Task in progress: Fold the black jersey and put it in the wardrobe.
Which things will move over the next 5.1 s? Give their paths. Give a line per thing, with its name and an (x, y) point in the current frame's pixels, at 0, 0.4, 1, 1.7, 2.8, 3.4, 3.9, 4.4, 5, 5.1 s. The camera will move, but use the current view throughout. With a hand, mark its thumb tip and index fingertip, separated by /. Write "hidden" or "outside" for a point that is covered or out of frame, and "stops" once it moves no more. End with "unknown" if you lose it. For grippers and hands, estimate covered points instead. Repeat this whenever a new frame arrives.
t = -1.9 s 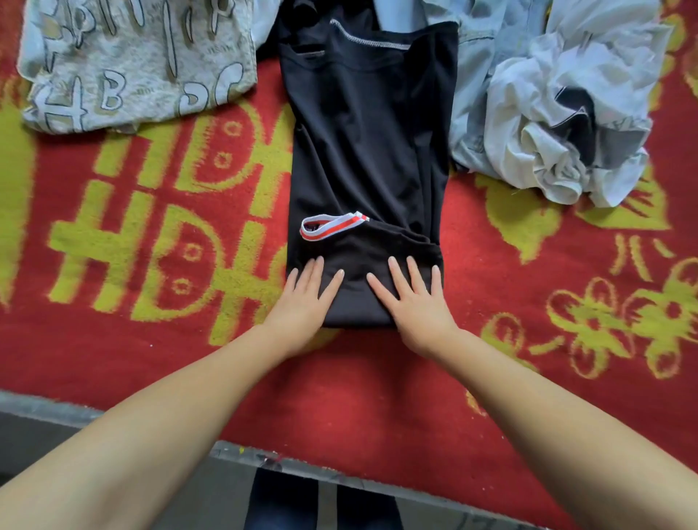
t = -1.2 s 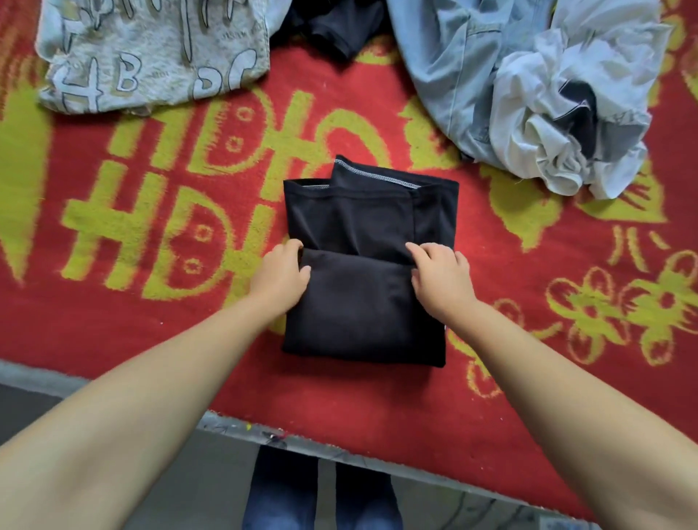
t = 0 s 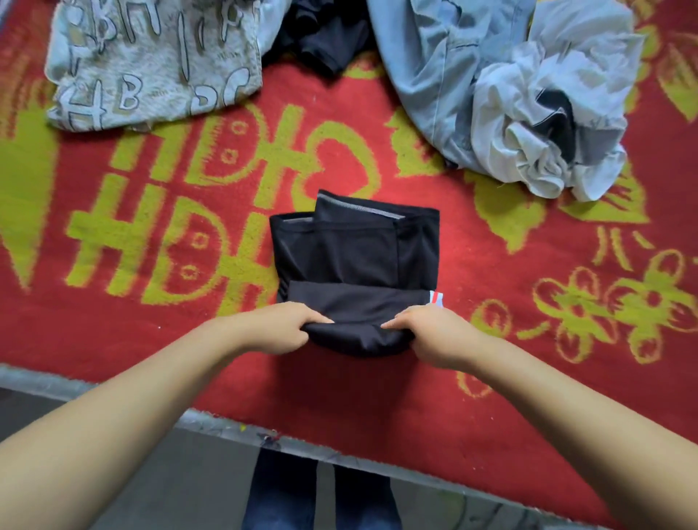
black jersey: (358, 279) (354, 272) (359, 274) (358, 258) hidden hidden hidden hidden outside outside
left hand: (298, 335)/(332, 330) (308, 227)/(299, 204) (298, 259)/(272, 232) (323, 288)/(348, 248) unknown
right hand: (417, 333)/(377, 318) (405, 236)/(403, 209) (416, 246)/(422, 220) (400, 282)/(379, 243) outside unknown

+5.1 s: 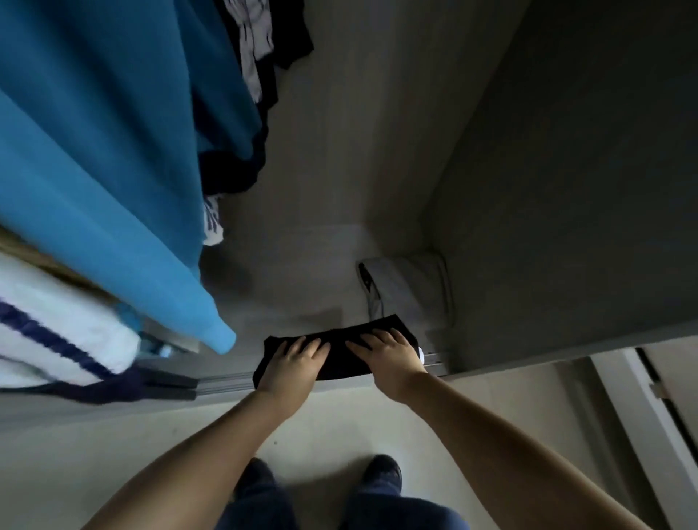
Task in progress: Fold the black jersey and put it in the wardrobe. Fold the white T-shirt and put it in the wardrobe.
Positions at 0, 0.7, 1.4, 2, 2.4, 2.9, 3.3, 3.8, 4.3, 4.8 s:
black jersey: (338, 351) (323, 304) (321, 315) (321, 315) (321, 315) (321, 315) (321, 315) hidden hidden hidden
left hand: (297, 388)/(321, 352) (307, 300)/(318, 284) (320, 332)/(317, 309) (328, 295)/(322, 306) (345, 236)/(334, 253) (570, 139)/(514, 160) unknown
right hand: (375, 360)/(348, 333) (343, 302)/(330, 284) (329, 323)/(331, 307) (358, 289)/(364, 298) (409, 245)/(412, 263) outside unknown

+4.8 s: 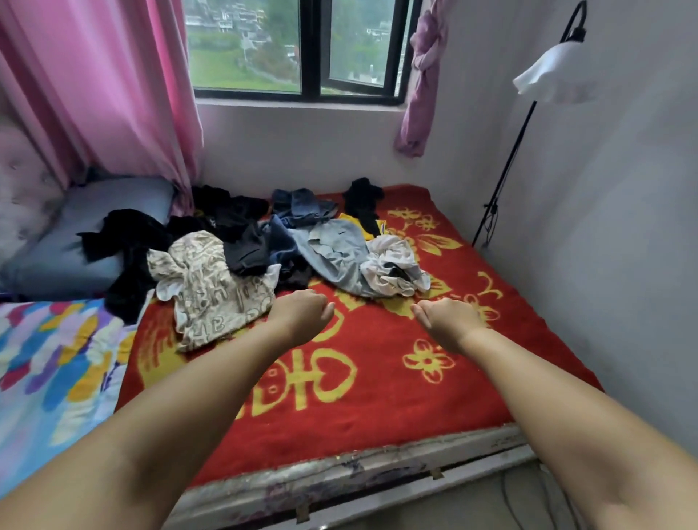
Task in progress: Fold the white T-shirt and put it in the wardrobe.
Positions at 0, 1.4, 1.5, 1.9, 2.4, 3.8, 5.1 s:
white T-shirt with dark letter print: (394, 266) (394, 266) (392, 270) (395, 275) (390, 278) (376, 184) (388, 193)
left hand: (333, 299)/(317, 312) (383, 297)/(386, 285) (386, 297)/(384, 290) (386, 299)/(380, 304) (382, 262)/(372, 266) (380, 66)/(385, 69) (340, 106)/(329, 107)
right hand: (412, 302)/(424, 318) (406, 328)/(404, 327) (406, 328)/(405, 327) (408, 329)/(407, 325) (413, 304)/(409, 302) (404, 69)/(397, 91) (436, 61)/(434, 73)

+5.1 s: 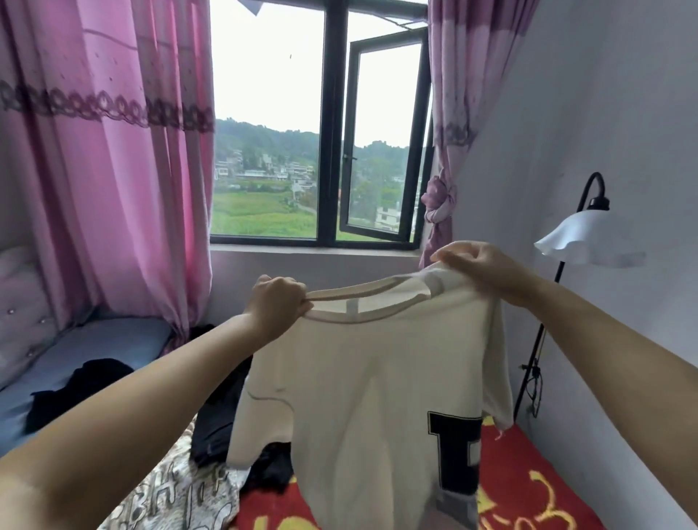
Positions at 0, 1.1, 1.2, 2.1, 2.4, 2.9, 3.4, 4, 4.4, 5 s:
white T-shirt with dark letter print: (382, 404) (368, 405) (368, 405) (365, 424) (351, 427) (346, 419) (331, 406) (315, 381) (295, 375) (290, 403)
left hand: (314, 294)/(302, 293) (286, 255)/(279, 279) (302, 260)/(281, 280) (334, 309)/(328, 309) (357, 287)/(368, 306) (351, 292)/(344, 302) (337, 264)/(330, 276) (307, 219)/(303, 231) (309, 213)/(296, 226) (301, 237)/(285, 248)
right hand: (434, 254)/(434, 264) (432, 291)/(430, 305) (443, 276)/(444, 296) (395, 293)/(396, 312) (343, 322)/(348, 305) (385, 319)/(369, 306) (407, 339)/(401, 349) (390, 368)/(381, 372) (321, 389)/(335, 386) (303, 382)/(336, 397)

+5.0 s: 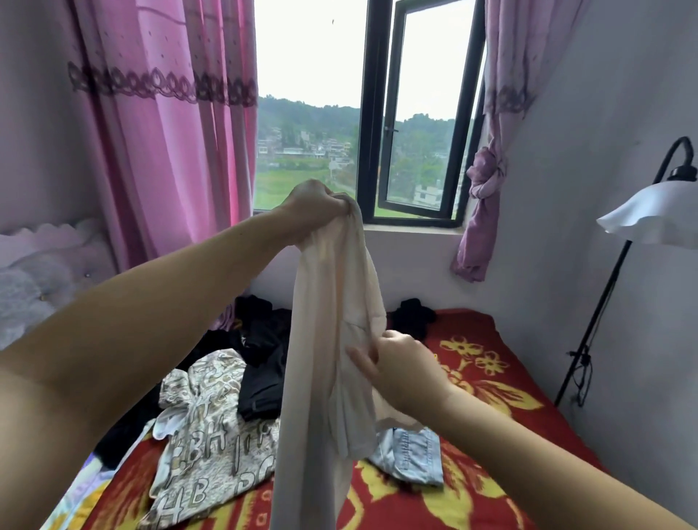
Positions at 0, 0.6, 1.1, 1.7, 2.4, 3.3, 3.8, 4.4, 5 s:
white T-shirt with dark letter print: (333, 366) (341, 347) (356, 372) (327, 361) (332, 441) outside outside outside outside
left hand: (347, 204)/(331, 215) (333, 203)/(325, 216) (315, 225)/(312, 235) (273, 253)/(276, 261) (293, 523)/(310, 511) outside outside outside outside
right hand: (347, 345)/(377, 363) (414, 302)/(416, 323) (418, 350)/(421, 346) (421, 318)/(422, 322) (428, 443)/(421, 441) outside outside outside outside

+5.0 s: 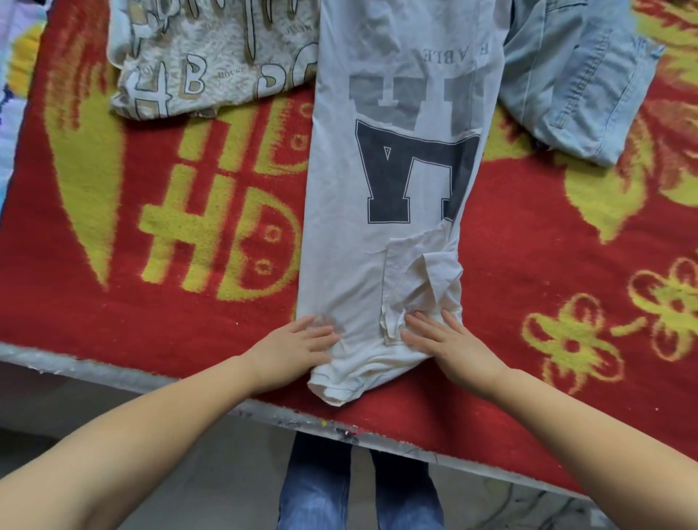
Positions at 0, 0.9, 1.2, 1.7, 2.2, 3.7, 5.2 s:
white T-shirt with dark letter print: (393, 197) (400, 148) (403, 141) (392, 239) (393, 232) (384, 254) (382, 254)
left hand: (313, 357)/(337, 352) (356, 289)/(367, 227) (326, 264)/(366, 232) (314, 284)/(330, 293) (382, 297)/(372, 265) (296, 224)/(295, 234) (353, 326)/(361, 265)
right hand: (437, 346)/(399, 327) (417, 287)/(410, 229) (444, 259)/(411, 232) (447, 274)/(441, 268) (402, 296)/(403, 263) (455, 193)/(453, 181) (441, 307)/(403, 265)

